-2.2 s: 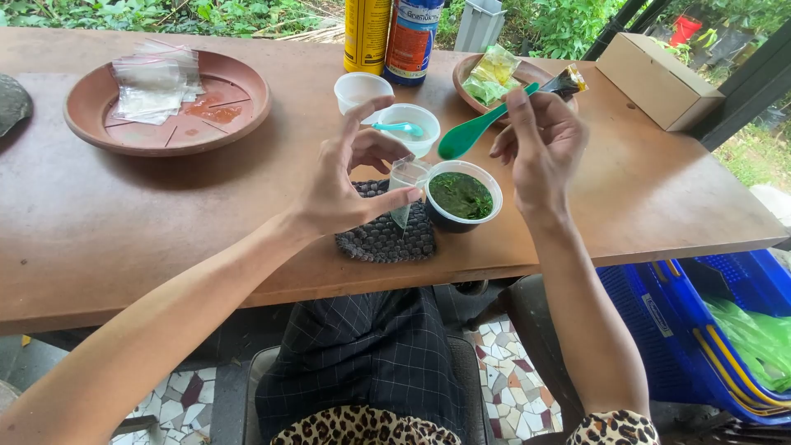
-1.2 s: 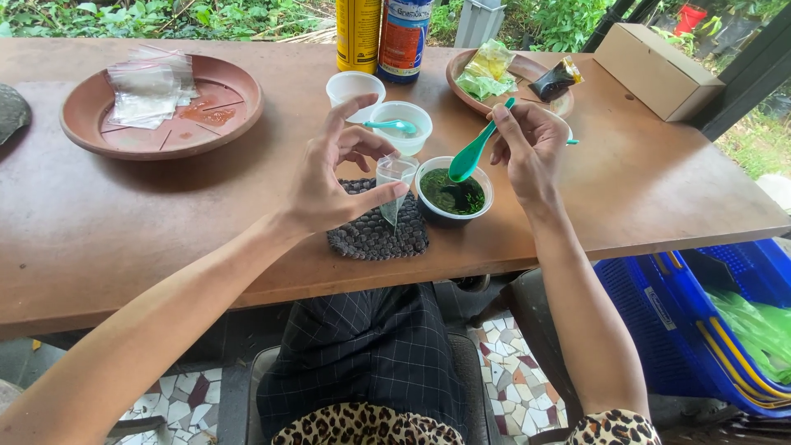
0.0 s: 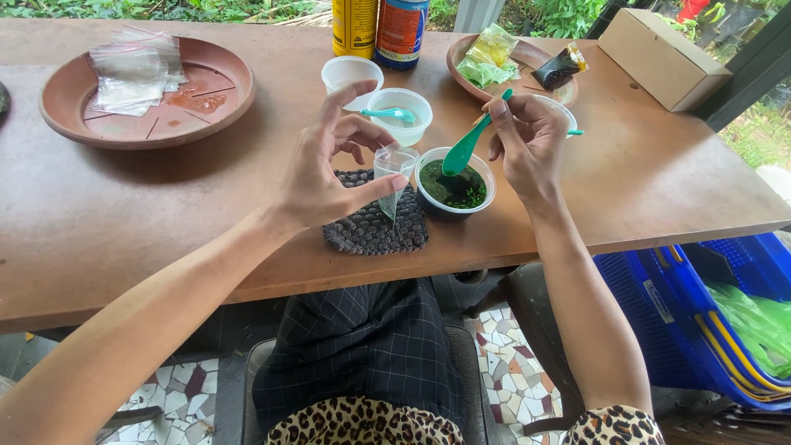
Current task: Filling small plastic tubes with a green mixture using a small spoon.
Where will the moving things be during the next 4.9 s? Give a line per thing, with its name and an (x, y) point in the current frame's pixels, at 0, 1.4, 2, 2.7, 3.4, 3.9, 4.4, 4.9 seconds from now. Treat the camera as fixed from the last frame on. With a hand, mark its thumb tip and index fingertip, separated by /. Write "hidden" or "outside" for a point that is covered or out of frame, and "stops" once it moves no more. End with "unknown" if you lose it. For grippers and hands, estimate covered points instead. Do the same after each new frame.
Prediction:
green plastic spoon: (468, 142) (474, 147) (473, 127) (415, 133) (474, 123) (464, 153) (487, 144) (485, 158)
right hand: (493, 102)/(485, 113) (484, 104)/(481, 127) (487, 88)/(484, 104) (432, 90)/(433, 105) (510, 75)/(496, 91) (488, 108)/(478, 117) (521, 105)/(509, 109) (512, 114)/(497, 120)

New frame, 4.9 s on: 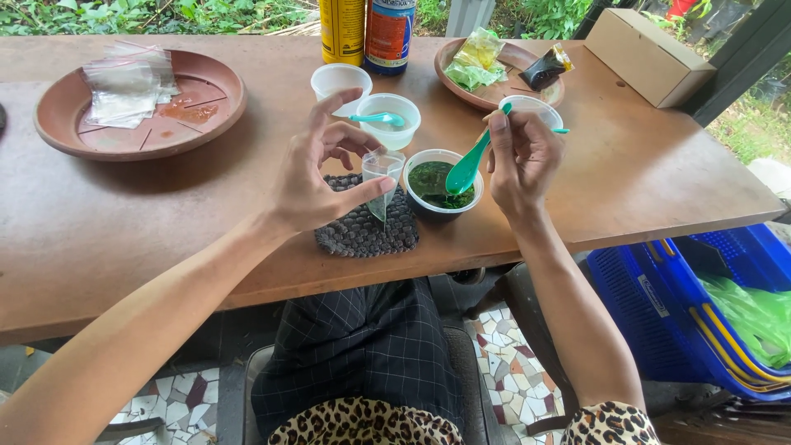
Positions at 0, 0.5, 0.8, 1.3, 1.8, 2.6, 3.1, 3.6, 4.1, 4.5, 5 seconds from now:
green plastic spoon: (472, 159) (474, 157) (483, 150) (473, 145) (466, 144) (466, 139) (464, 144) (468, 140) (470, 161) (479, 147) (457, 150)
right hand: (496, 116)/(482, 122) (501, 113)/(494, 129) (513, 111)/(502, 125) (511, 110)/(500, 117) (499, 115)/(492, 121) (503, 107)/(489, 112) (495, 107)/(485, 113) (500, 106)/(491, 112) (492, 115)/(480, 125) (513, 109)/(499, 117) (489, 113)/(478, 118)

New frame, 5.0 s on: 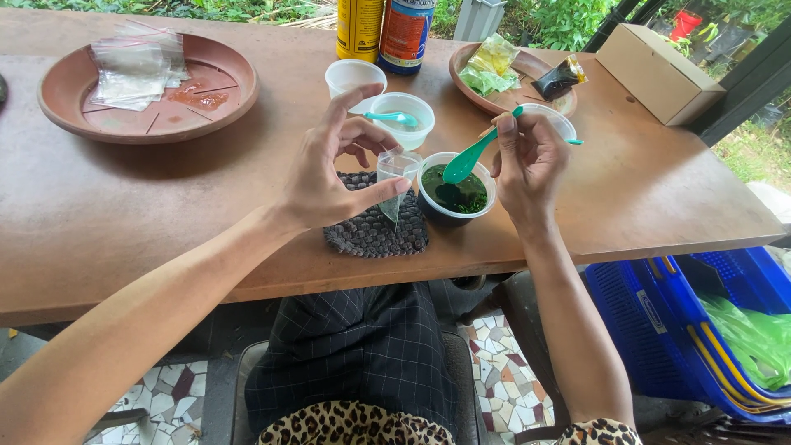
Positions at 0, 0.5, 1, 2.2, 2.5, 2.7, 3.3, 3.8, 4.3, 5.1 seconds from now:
green plastic spoon: (472, 155) (467, 158) (466, 165) (466, 122) (438, 126) (434, 132) (444, 133) (478, 150) (489, 143) (476, 152)
right hand: (507, 118)/(496, 124) (494, 119)/(486, 128) (482, 116)/(474, 133) (487, 82)/(481, 102) (462, 78)/(455, 98) (465, 84)/(457, 104) (484, 92)/(474, 106) (506, 102)/(493, 116) (528, 106)/(513, 113) (508, 113)/(498, 119)

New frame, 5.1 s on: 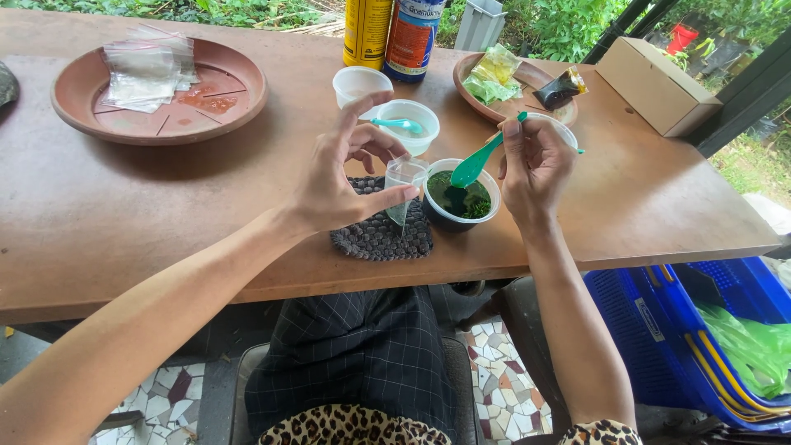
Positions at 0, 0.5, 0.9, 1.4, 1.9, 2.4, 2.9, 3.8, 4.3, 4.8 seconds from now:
green plastic spoon: (480, 158) (474, 162) (473, 168) (480, 162) (485, 150) (444, 130) (432, 145) (490, 169) (496, 158) (482, 153)
right hand: (512, 121)/(502, 127) (501, 126)/(492, 132) (492, 126)/(484, 138) (501, 120)/(492, 136) (502, 114)/(496, 130) (475, 84)/(468, 104) (460, 115)/(461, 119) (516, 122)/(503, 133) (531, 121)/(520, 129) (514, 125)/(509, 133)

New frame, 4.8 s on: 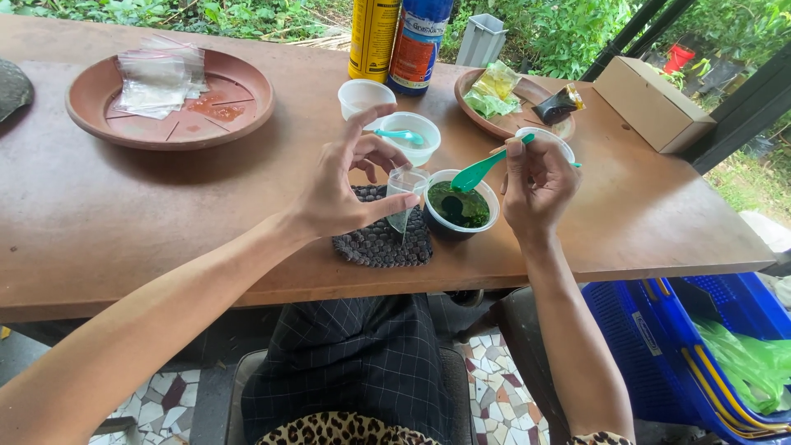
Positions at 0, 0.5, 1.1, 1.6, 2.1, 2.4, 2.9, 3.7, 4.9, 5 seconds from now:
green plastic spoon: (482, 167) (497, 172) (489, 170) (479, 171) (473, 177) (474, 181) (491, 159) (436, 152) (478, 167) (478, 166)
right hand: (513, 141)/(509, 148) (530, 139)/(519, 148) (524, 141)/(514, 147) (510, 140)/(503, 146) (493, 141)/(487, 151) (492, 140)/(485, 151) (505, 127)/(499, 141) (465, 111)/(464, 129) (508, 135)/(502, 145) (506, 135)/(501, 143)

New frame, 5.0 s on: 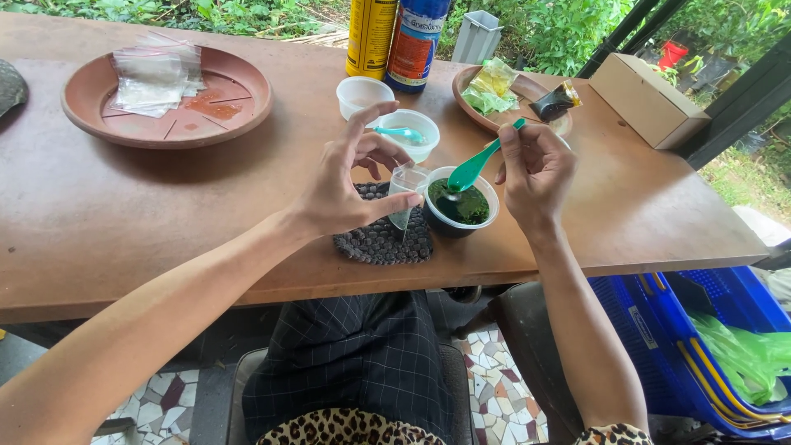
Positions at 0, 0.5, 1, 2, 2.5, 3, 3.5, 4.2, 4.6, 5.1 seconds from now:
right hand: (505, 130)/(500, 139) (492, 114)/(488, 126) (517, 118)/(502, 128) (512, 122)/(501, 129) (492, 129)/(490, 130) (519, 122)/(506, 129) (499, 126)/(491, 132) (508, 124)/(496, 130) stops

